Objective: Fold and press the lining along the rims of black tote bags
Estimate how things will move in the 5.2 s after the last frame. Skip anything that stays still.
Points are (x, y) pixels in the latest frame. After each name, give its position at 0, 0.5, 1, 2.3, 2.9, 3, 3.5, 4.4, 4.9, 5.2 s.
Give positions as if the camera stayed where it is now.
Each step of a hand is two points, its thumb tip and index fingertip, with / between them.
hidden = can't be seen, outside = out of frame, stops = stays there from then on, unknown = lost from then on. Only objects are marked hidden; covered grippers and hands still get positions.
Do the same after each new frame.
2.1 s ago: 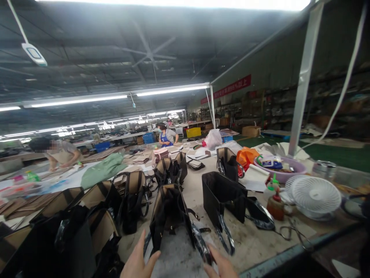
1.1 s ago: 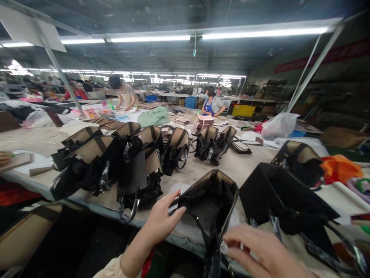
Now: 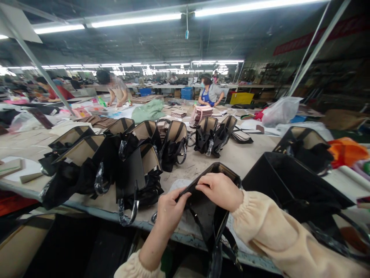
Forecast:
right hand: (198, 186)/(198, 188) (200, 194)/(188, 191) (195, 190)/(191, 193) (197, 183)/(200, 186) (199, 190)/(192, 186) (198, 190)/(190, 187) (200, 190)/(191, 190) (197, 184)/(200, 185) (197, 182)/(200, 185) (196, 181)/(200, 184)

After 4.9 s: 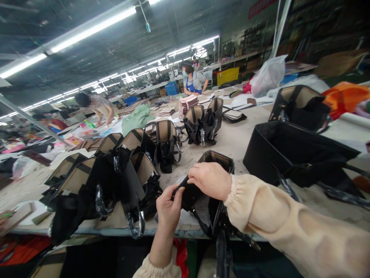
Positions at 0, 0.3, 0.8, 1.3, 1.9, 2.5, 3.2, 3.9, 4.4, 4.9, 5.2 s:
left hand: (182, 189)/(183, 187) (182, 189)/(183, 187) (188, 185)/(188, 181) (187, 184)/(188, 183) (188, 184)/(189, 184) (188, 184)/(188, 184) (194, 178)/(193, 174) (193, 174)/(193, 182) (194, 175)/(194, 183) (198, 171)/(197, 173) (196, 169)/(193, 176)
right hand: (188, 179)/(193, 180) (187, 178)/(193, 179) (188, 177)/(194, 178) (197, 174)/(200, 175) (196, 170)/(200, 172) (196, 170)/(201, 173) (196, 170)/(197, 169) (202, 167)/(201, 161) (201, 166)/(200, 163) (201, 166)/(201, 163) (207, 169)/(208, 163)

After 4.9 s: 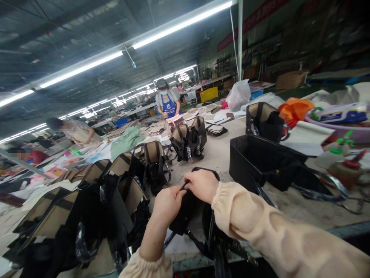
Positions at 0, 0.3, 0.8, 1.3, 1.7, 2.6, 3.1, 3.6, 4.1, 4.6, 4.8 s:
left hand: (184, 192)/(185, 193) (182, 189)/(181, 197) (183, 190)/(182, 198) (183, 190)/(185, 197) (183, 190)/(184, 198) (189, 185)/(187, 184) (188, 182)/(187, 190) (189, 182)/(188, 191) (189, 185)/(188, 188) stops
right hand: (186, 186)/(186, 183) (193, 188)/(193, 182) (193, 179)/(196, 181) (192, 179)/(195, 179) (192, 179)/(191, 172) (191, 178)/(192, 175) (197, 175)/(197, 169) (195, 175)/(194, 170) (194, 174)/(195, 171) (196, 176)/(193, 166) (197, 176)/(193, 166)

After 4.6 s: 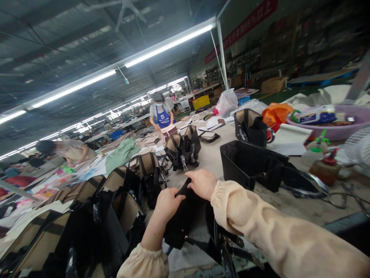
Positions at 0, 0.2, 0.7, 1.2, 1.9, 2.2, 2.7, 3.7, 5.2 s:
left hand: (183, 196)/(182, 201) (183, 196)/(182, 201) (184, 199)/(182, 200) (179, 197)/(177, 207) (182, 196)/(181, 195) (185, 189)/(187, 186) (185, 188)/(186, 191) (185, 185)/(183, 189) (191, 186)/(186, 190)
right hand: (190, 185)/(186, 176) (190, 185)/(186, 176) (188, 184)/(186, 180) (189, 183)/(187, 179) (188, 182)/(188, 180) (190, 184)/(187, 176) (191, 180)/(189, 173) (194, 182)/(192, 175) (193, 178)/(194, 178)

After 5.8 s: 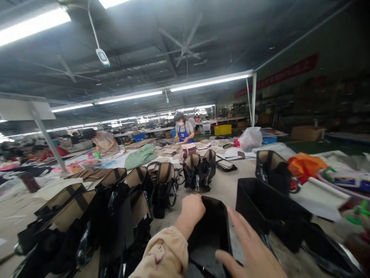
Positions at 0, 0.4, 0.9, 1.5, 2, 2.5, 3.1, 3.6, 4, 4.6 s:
black tote bag with tan interior: (208, 239) (219, 264) outside outside outside (214, 266) (210, 257) (210, 260) stops
left hand: (201, 200)/(199, 203) (193, 207)/(193, 212) (178, 239)/(183, 257) (172, 257)/(173, 276) (182, 251)/(179, 254) (218, 244)/(213, 239) (213, 226)/(206, 232) stops
right hand: (224, 247)/(227, 209) outside/(245, 233) (249, 277)/(241, 248) (245, 253)/(240, 246) (237, 255)/(235, 243) (235, 248)/(233, 241) (226, 242)/(225, 232) (227, 236)/(229, 245) (222, 245)/(223, 231) (226, 233)/(229, 244)

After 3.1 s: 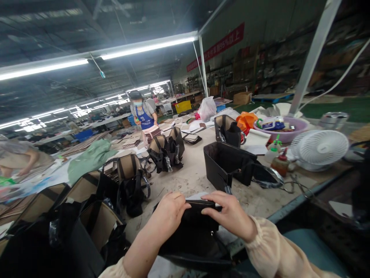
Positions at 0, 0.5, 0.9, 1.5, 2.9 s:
right hand: (203, 211)/(201, 201) (203, 205)/(206, 211) (200, 215)/(199, 202) (201, 203)/(206, 210) (197, 202)/(201, 210)

